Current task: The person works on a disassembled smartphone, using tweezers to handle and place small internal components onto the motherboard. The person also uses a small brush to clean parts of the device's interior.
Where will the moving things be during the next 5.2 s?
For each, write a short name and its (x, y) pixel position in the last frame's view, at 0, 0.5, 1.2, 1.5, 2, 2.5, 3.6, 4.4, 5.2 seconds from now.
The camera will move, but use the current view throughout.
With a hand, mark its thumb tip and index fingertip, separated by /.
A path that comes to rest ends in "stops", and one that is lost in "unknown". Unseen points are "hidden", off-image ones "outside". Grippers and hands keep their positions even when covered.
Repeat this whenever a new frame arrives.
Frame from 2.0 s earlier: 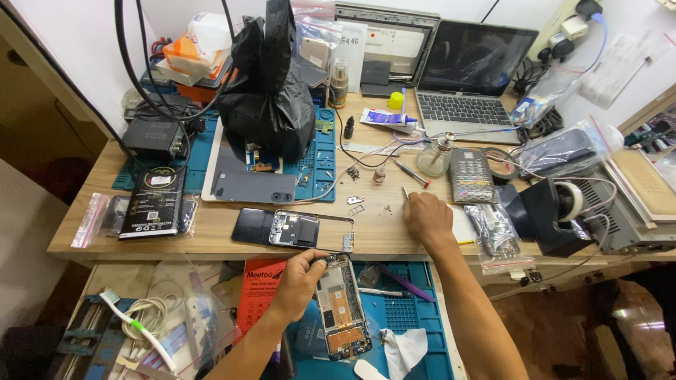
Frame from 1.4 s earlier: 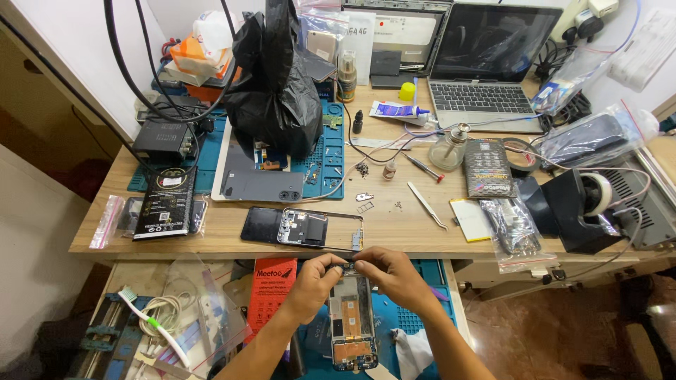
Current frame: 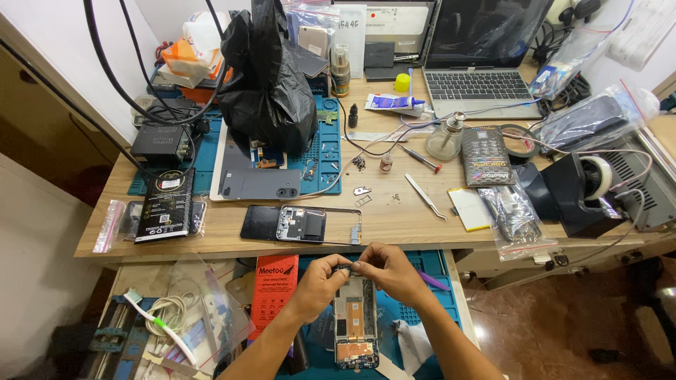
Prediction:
opened smartphone chassis with copper flex cable: (355, 317) (359, 315) (353, 294) (350, 291) stops
small silver metal bracket: (362, 191) (362, 191) (362, 191) (362, 191) (362, 191) (362, 191) (361, 189) hidden (365, 244)
left hand: (350, 269)/(358, 270) (346, 264)/(356, 266) (361, 279)/(365, 263) (359, 276)/(363, 262) stops
right hand: (353, 264)/(361, 269) (359, 262)/(364, 270) (371, 245)/(374, 256) (369, 244)/(372, 254) (375, 241)/(372, 240) (375, 239)/(373, 234) (369, 195)/(366, 188) (364, 183)/(361, 186) (372, 255)/(374, 252)

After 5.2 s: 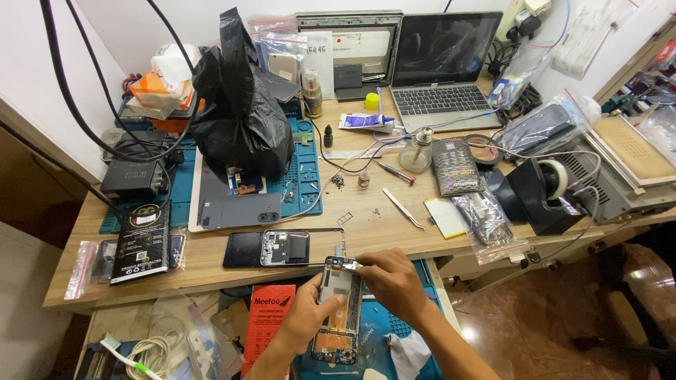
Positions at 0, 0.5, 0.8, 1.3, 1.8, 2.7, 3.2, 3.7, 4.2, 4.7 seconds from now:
opened smartphone chassis with copper flex cable: (338, 310) (337, 309) (338, 310) (338, 310) (339, 309) (340, 317) (336, 327) stops
small silver metal bracket: (350, 264) (348, 263) (348, 263) (349, 264) (351, 265) (351, 270) (348, 282) stops
left hand: (345, 293)/(348, 282) (345, 293)/(346, 282) (345, 292)/(347, 282) (346, 293)/(347, 280) (347, 293)/(348, 280) (342, 285)/(345, 267) (338, 283)/(339, 286) (335, 282)/(332, 290) stops
right hand: (357, 274)/(360, 271) (361, 274)/(354, 269) (361, 277)/(354, 268) (359, 275)/(354, 264) (357, 274)/(357, 262) (357, 279)/(357, 268) (349, 289)/(350, 278) (359, 281)/(351, 277) (354, 285)/(355, 284) (353, 291)/(351, 279)

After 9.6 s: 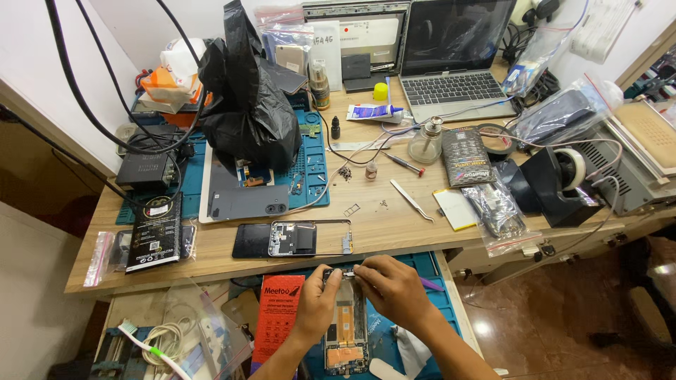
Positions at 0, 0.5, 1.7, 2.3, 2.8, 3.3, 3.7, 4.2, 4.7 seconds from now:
small silver metal bracket: (350, 272) (367, 256) (351, 272) (349, 274) (349, 275) (351, 278) (357, 279) stops
left hand: (338, 271)/(341, 285) (337, 270)/(345, 279) (337, 270)/(345, 279) (336, 269)/(346, 278) (338, 269)/(346, 279) (343, 274)/(341, 284) (347, 280)/(345, 288) (346, 277)/(347, 280) (351, 281)/(347, 283)
right hand: (357, 278)/(356, 270) (374, 264)/(369, 258) (359, 279)/(356, 272) (357, 282)/(354, 275) (356, 281)/(354, 276) (357, 282)/(351, 277) (361, 275)/(363, 282) (361, 273)/(360, 279) (360, 280)/(360, 279)

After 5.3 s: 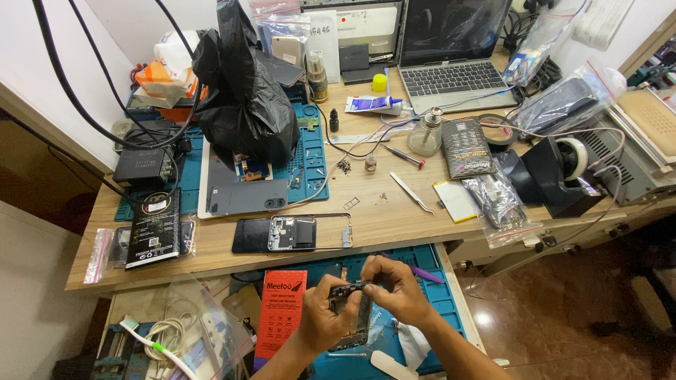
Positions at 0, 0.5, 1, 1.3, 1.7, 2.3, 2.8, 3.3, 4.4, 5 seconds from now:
opened smartphone chassis with copper flex cable: (350, 313) (348, 317) (355, 303) (370, 300) (378, 305) (378, 307) (374, 323) (370, 321) (367, 324) (355, 311)
small silver metal bracket: (359, 285) (355, 282) (345, 260) (347, 263) (350, 269) (348, 271) (349, 277) (349, 278) (348, 281) (351, 272)
left hand: (359, 296)/(349, 292) (355, 288)/(346, 293) (336, 267)/(334, 272) (342, 270)/(340, 254) (341, 268)/(350, 272) (342, 269)/(347, 278) (346, 271)/(350, 281) (343, 276)/(356, 275) (343, 277)/(355, 272) (353, 285)/(352, 272)
right hand: (365, 289)/(368, 288) (361, 284)/(359, 280) (351, 278)/(347, 268) (359, 279)/(350, 256) (364, 281)/(355, 263) (362, 284)/(352, 263) (357, 282)/(347, 273) (360, 283)/(352, 277) (357, 288)/(353, 277) (364, 287)/(359, 275)

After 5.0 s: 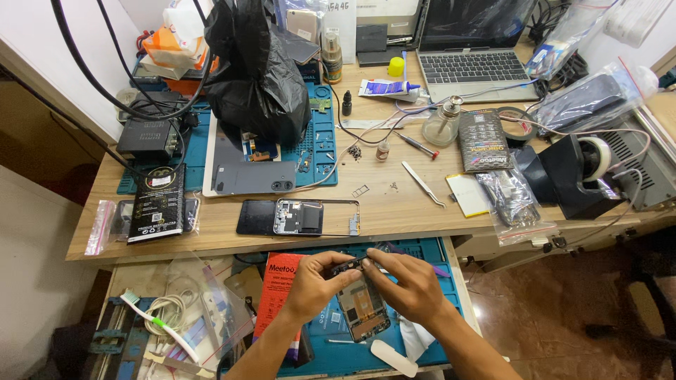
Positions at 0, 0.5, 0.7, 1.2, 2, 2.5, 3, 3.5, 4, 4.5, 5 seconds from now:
opened smartphone chassis with copper flex cable: (360, 301) (359, 307) (358, 298) (348, 302) stops
small silver metal bracket: (359, 262) (360, 264) (360, 261) (367, 257) (376, 259) (384, 244) (363, 256) stops
left hand: (359, 274)/(358, 261) (356, 277)/(358, 262) (361, 282)/(365, 259) (353, 269)/(360, 253) (354, 268)/(358, 253) (352, 266)/(352, 263) (352, 266)/(353, 257) (352, 265)/(354, 257) (353, 266)/(355, 260) (355, 267)/(355, 261) (352, 262)/(355, 261)
right hand: (371, 277)/(367, 265) (369, 277)/(368, 266) (373, 268)/(369, 253) (375, 267)/(376, 256) (380, 267)/(384, 267) (391, 253)/(391, 243) (371, 262)/(373, 256) stops

